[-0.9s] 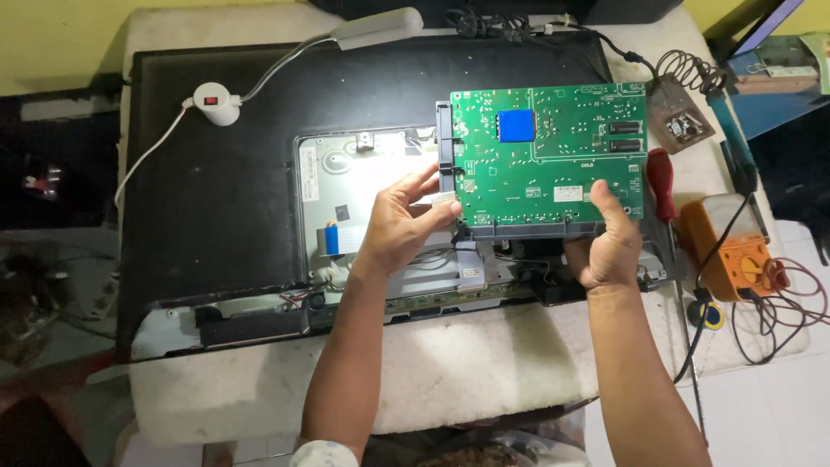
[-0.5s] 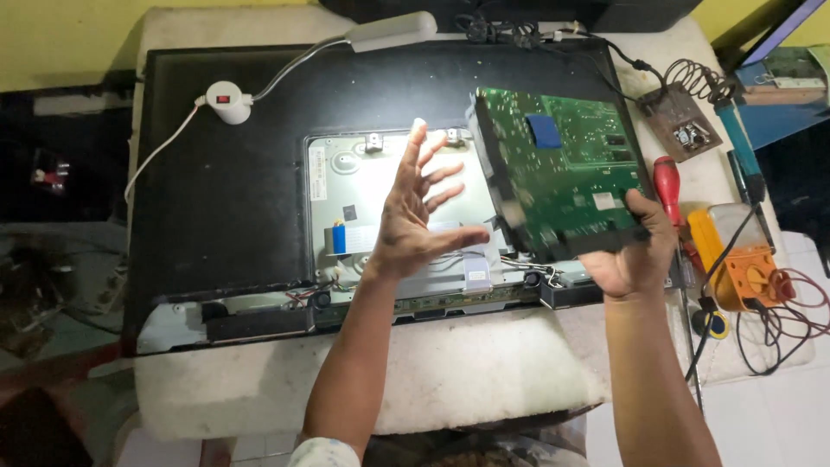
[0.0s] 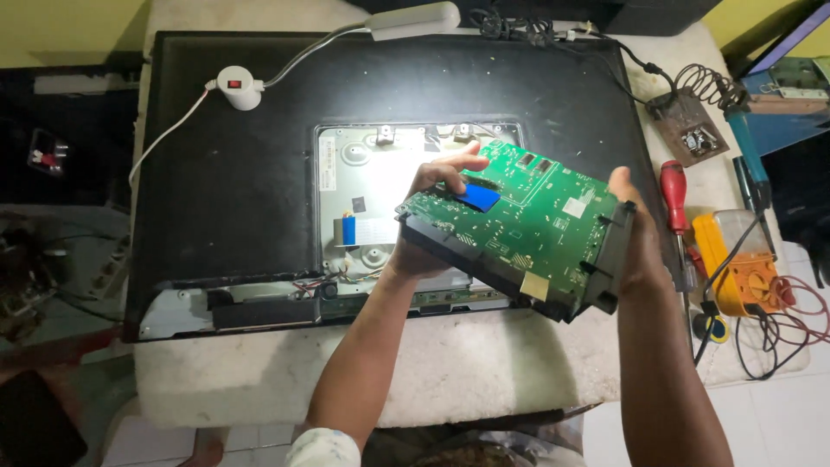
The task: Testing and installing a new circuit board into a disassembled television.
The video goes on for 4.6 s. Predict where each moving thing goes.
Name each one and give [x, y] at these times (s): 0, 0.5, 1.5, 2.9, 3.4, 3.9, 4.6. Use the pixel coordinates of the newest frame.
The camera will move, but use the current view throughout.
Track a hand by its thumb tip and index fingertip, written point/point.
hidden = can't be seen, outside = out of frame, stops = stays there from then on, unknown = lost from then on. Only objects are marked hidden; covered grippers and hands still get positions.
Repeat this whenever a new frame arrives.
green circuit board with black plastic frame: [519, 228] [522, 232] [577, 135] [492, 149] [491, 182] stops
left hand: [497, 227]/[461, 195] [488, 232]/[460, 183] [481, 192]/[480, 154] [436, 174]/[419, 146] [429, 187]/[430, 168] [428, 182]/[425, 158] [431, 184]/[419, 152]
right hand: [606, 183]/[578, 195] [643, 236]/[609, 196] [637, 196]/[650, 166] [584, 182]/[565, 177] [560, 192]/[550, 202] [559, 194]/[554, 211] [544, 192]/[550, 190]

